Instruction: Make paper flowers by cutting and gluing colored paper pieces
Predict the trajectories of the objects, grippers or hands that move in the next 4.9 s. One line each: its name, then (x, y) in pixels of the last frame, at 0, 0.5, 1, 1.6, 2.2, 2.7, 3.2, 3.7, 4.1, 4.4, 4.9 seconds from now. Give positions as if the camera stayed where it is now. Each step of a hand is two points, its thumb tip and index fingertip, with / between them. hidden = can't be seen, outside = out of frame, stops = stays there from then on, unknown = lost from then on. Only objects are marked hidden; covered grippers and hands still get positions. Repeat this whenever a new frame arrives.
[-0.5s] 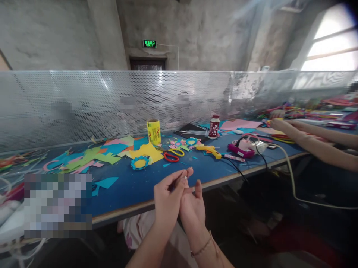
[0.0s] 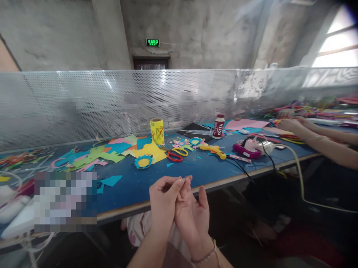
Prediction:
blue and yellow paper flower: (144, 162) (144, 162) (144, 162) (146, 162) (145, 157) (143, 163) (144, 161) (145, 164) (145, 166) (147, 167) (116, 145)
left hand: (183, 178)/(182, 183) (180, 191)/(180, 187) (133, 146)/(131, 156) (141, 162)/(140, 160) (140, 153)/(139, 151) (143, 156)/(143, 154) (143, 156)/(142, 155) (144, 160)/(143, 159) (144, 162)/(141, 164) (145, 160)/(143, 162) (116, 147)/(116, 148)
right hand: (196, 186)/(190, 178) (190, 193)/(190, 185) (153, 148)/(151, 148) (156, 159)/(154, 158) (150, 156)/(150, 151) (149, 160)/(148, 156) (150, 156)/(150, 154) (153, 151)/(155, 150) (157, 148)/(157, 147) (161, 146)/(161, 144) (164, 136)/(167, 143)

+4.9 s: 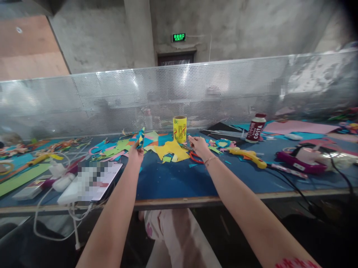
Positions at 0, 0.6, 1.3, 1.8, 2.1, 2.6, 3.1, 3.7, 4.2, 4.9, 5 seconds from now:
blue and yellow paper flower: (140, 139) (160, 151) (166, 164) stops
small light-green paper piece: hidden (167, 158) (168, 149) (167, 148) (167, 151) stops
left hand: (140, 142)/(140, 142) (157, 146)/(156, 145) (167, 153)/(166, 153) (167, 151)/(164, 150) (166, 151)/(165, 150) (166, 150)/(164, 149) (167, 150)/(164, 149) stops
right hand: (188, 135)/(190, 142) (168, 160)/(170, 159) (172, 151)/(168, 146) (170, 150)/(167, 145) (170, 150)/(166, 150) (169, 150)/(166, 150) stops

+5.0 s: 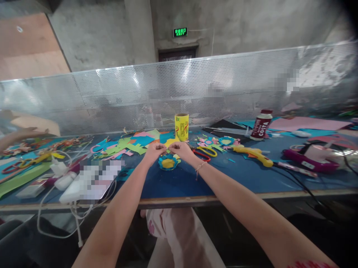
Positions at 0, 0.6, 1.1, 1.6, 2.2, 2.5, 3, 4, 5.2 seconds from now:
red-handled scissors: (202, 156) (202, 156) (202, 156) (202, 156) (202, 156) (202, 156) (198, 155) hidden (169, 154)
small light-green paper piece: (168, 150) (169, 151) (169, 146) (168, 147) (169, 147) (169, 146) (156, 142) (154, 140) (154, 139)
left hand: (169, 149)/(167, 150) (169, 150)/(167, 152) (167, 146)/(165, 148) (168, 147)/(167, 146) (169, 147)/(166, 144) (168, 146)/(165, 145) (159, 143)/(156, 141) (156, 140)/(152, 138) (155, 140)/(152, 139)
right hand: (169, 149)/(169, 150) (170, 149)/(170, 150) (173, 145)/(172, 145) (174, 146)/(170, 147) (171, 146)/(171, 148) (174, 144)/(173, 146) (194, 151)/(198, 145) unknown

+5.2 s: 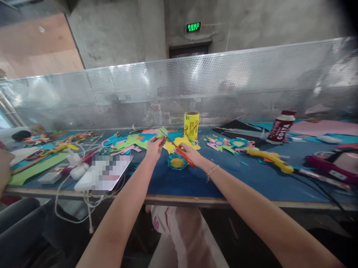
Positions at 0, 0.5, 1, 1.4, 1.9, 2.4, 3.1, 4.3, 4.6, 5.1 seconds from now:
red-handled scissors: (180, 152) (180, 151) (183, 150) (185, 149) (181, 152) (183, 150) (181, 152) (180, 152) (179, 153) (187, 148)

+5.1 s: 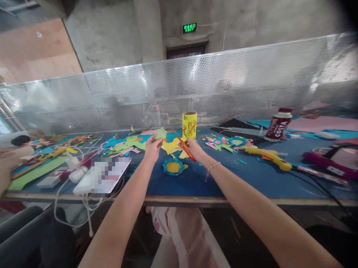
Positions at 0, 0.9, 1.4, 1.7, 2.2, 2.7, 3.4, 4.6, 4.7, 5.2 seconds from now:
red-handled scissors: (185, 148) (181, 154) (180, 153) (180, 153) (184, 152) (193, 155) (193, 158) (193, 158) (193, 158) hidden
small light-green paper piece: (160, 138) (162, 138) (162, 138) (162, 138) (163, 140) (166, 142) (178, 143) (177, 146) stops
left hand: (163, 138)/(157, 136) (165, 138)/(159, 138) (163, 138)/(160, 139) (163, 139)/(160, 139) (164, 139)/(160, 138) (168, 141)/(166, 140) (178, 144)/(177, 144) (177, 148)/(175, 144) (177, 148)/(175, 144) (175, 146)/(173, 143)
right hand: (178, 145)/(184, 146) (171, 151)/(178, 152) (170, 151)/(178, 153) (170, 151)/(177, 152) (175, 148)/(180, 149) (190, 148)/(193, 143) (180, 145)/(179, 146) (179, 147)/(179, 143) (179, 147)/(179, 143) (179, 148)/(175, 146)

